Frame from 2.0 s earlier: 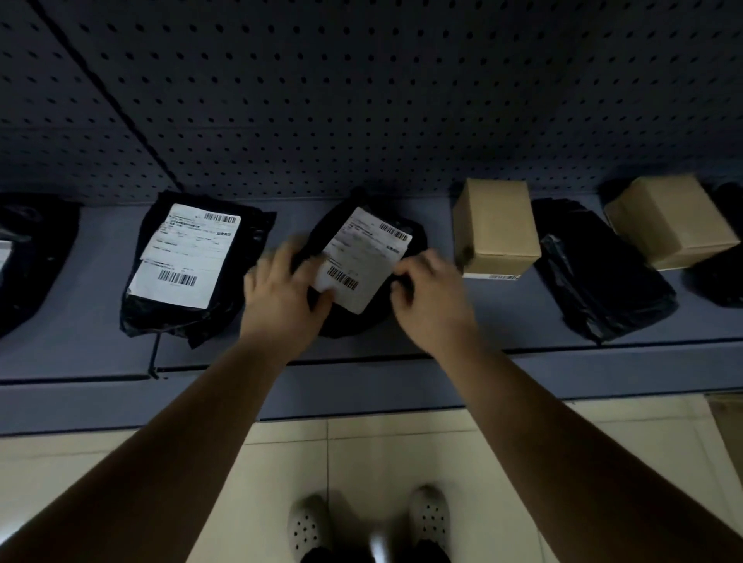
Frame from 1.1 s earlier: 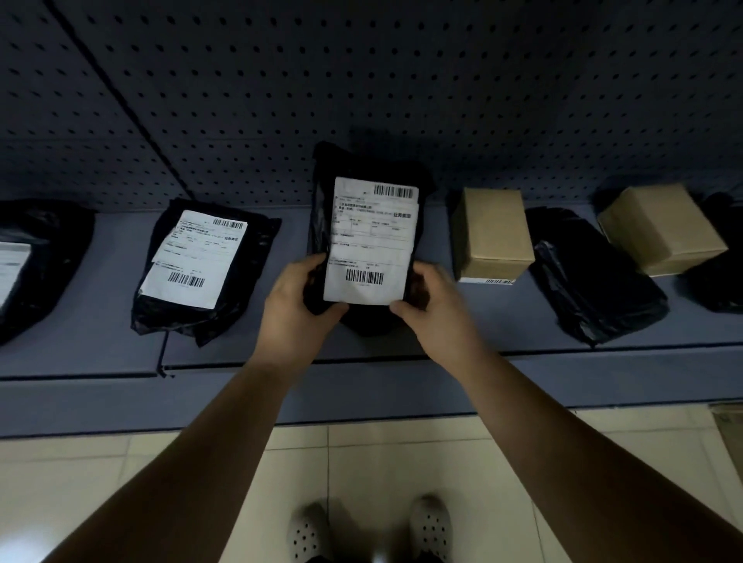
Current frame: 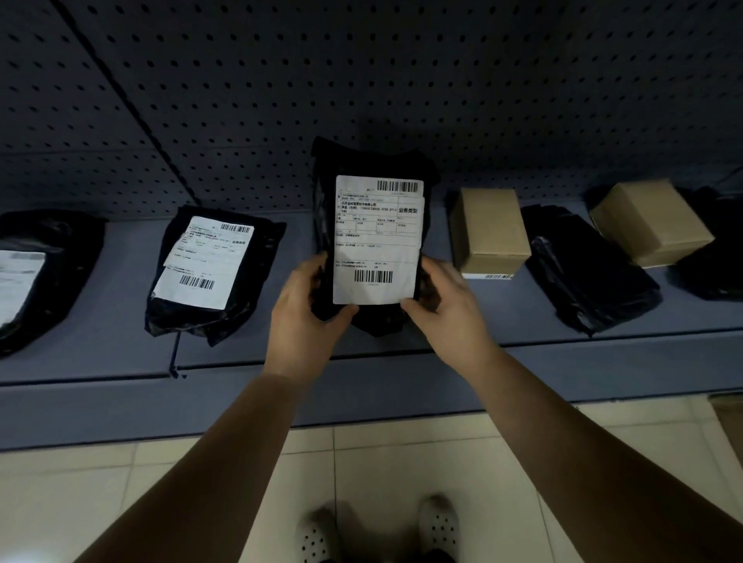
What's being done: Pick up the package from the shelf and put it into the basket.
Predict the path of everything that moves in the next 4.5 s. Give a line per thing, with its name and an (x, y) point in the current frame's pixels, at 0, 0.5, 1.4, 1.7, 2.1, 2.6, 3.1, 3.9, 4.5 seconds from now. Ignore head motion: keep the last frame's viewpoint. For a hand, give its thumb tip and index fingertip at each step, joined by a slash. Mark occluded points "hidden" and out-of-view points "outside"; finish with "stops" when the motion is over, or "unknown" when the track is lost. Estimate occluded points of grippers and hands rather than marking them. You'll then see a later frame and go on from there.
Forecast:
black mailer bag with white label: (374, 233) (366, 261) stops
small cardboard box with label: (490, 232) (490, 232) (495, 229) (485, 235) (490, 243) (498, 250) (490, 246) (488, 237) (485, 247)
left hand: (353, 305)/(326, 255) (354, 295)/(341, 269) (483, 263)/(467, 236) (485, 269)/(476, 243) (479, 284)/(467, 256) (476, 274)/(474, 250) (468, 251)/(461, 236) (466, 281)/(463, 273) (461, 269)/(455, 263)
right hand: (405, 298)/(413, 251) (397, 295)/(400, 265) (519, 237)/(516, 218) (516, 240)/(501, 248) (511, 252)/(512, 222) (535, 249)/(525, 231) (523, 255)/(522, 225) (519, 253)/(512, 246) (515, 263)/(504, 259)

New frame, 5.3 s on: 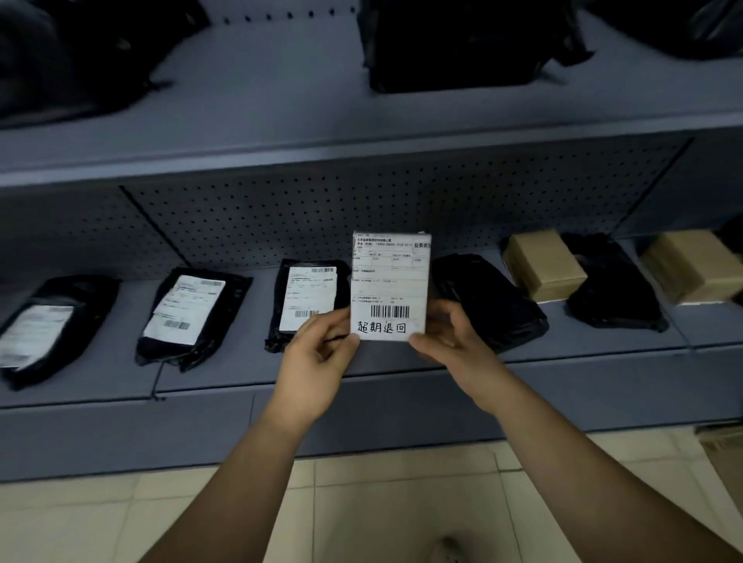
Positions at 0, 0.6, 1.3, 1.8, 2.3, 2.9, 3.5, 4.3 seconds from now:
small cardboard box with label: (390, 287) (392, 375) hidden hidden hidden hidden outside outside
left hand: (352, 338)/(356, 312) (231, 525)/(258, 395) unknown
right hand: (409, 339)/(419, 310) (401, 562)/(398, 468) unknown

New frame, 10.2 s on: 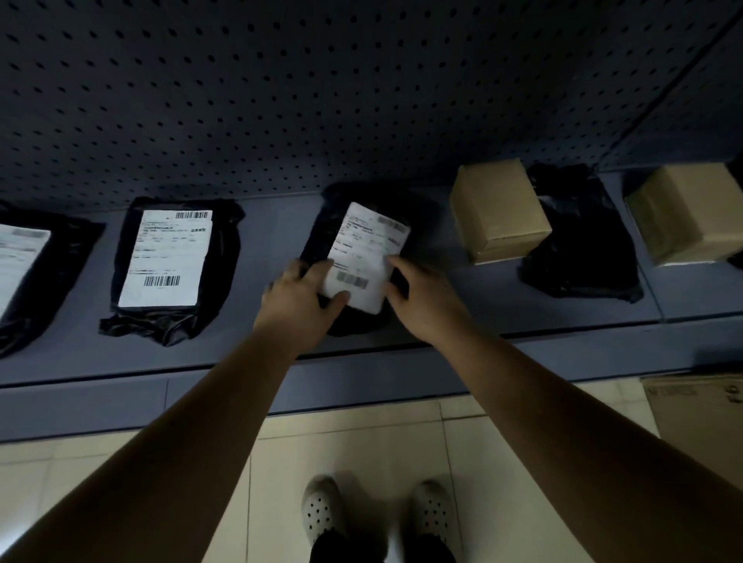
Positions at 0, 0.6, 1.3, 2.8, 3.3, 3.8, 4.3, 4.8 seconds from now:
black mailer bag with white label: (365, 255) (361, 264) (363, 206) (365, 253) stops
small cardboard box with label: (499, 210) (499, 210) (499, 210) (499, 210) (506, 215) (502, 232) (495, 241) (496, 238)
left hand: (345, 294)/(328, 259) (353, 314)/(331, 261) (350, 296)/(322, 238) (450, 274)/(439, 224) (500, 261)/(475, 227) (486, 286)/(456, 247) (477, 288)/(465, 258) (492, 269)/(484, 251)
right hand: (385, 281)/(386, 258) (384, 306)/(388, 267) (411, 286)/(427, 226) (538, 257)/(546, 229) (537, 235)/(529, 219) (523, 233)/(527, 203) (519, 251)/(519, 222) (532, 268)/(534, 220)

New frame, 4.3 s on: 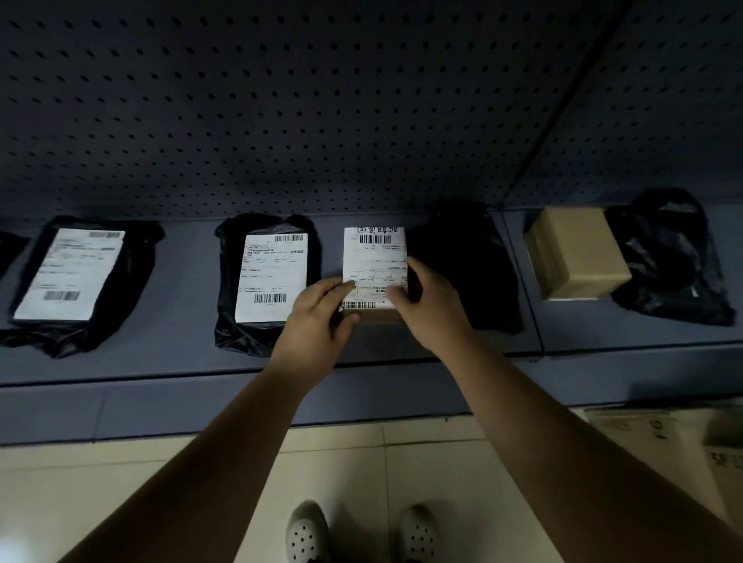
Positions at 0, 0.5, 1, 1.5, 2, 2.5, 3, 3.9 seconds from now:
small cardboard box with label: (375, 272) (375, 269) (362, 260) (378, 270) (370, 273) (379, 260) (356, 272) hidden
left hand: (354, 315)/(349, 286) (362, 298)/(364, 280) (346, 282)/(341, 261) (347, 279)/(336, 249) (340, 296)/(342, 282) (343, 319)/(346, 285) (310, 325)/(307, 297) unknown
right hand: (390, 282)/(399, 255) (405, 298)/(412, 254) (407, 291)/(412, 276) (406, 274)/(413, 279) (394, 291)/(399, 275) (401, 307)/(414, 286) (396, 314)/(400, 280) unknown

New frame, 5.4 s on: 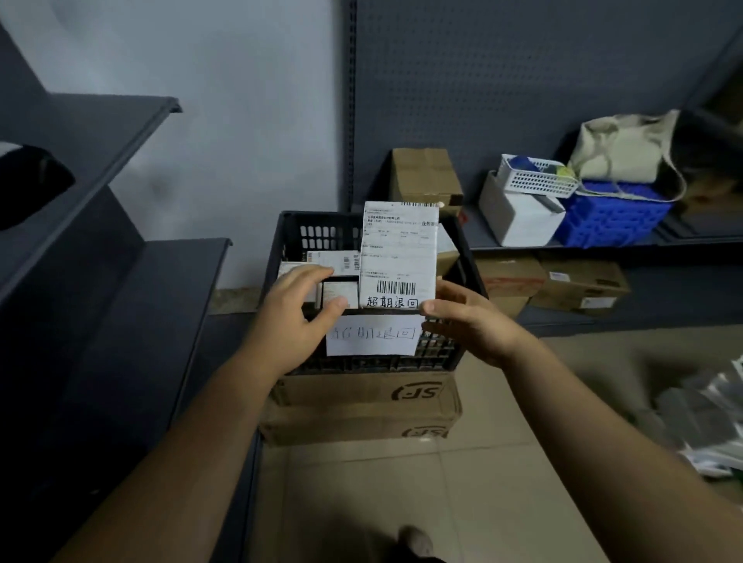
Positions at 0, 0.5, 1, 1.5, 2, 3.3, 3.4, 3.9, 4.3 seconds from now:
small cardboard box with label: (398, 257) (409, 223) (371, 257) (340, 281) (337, 261) hidden hidden hidden hidden
left hand: (343, 296)/(333, 270) (363, 241)/(358, 227) (334, 265)/(329, 260) (319, 278)/(316, 273) (323, 251)/(318, 237) outside outside outside outside
right hand: (422, 310)/(410, 288) (428, 248)/(416, 251) (384, 273)/(380, 275) (348, 293)/(347, 296) (352, 249)/(354, 231) outside outside outside outside

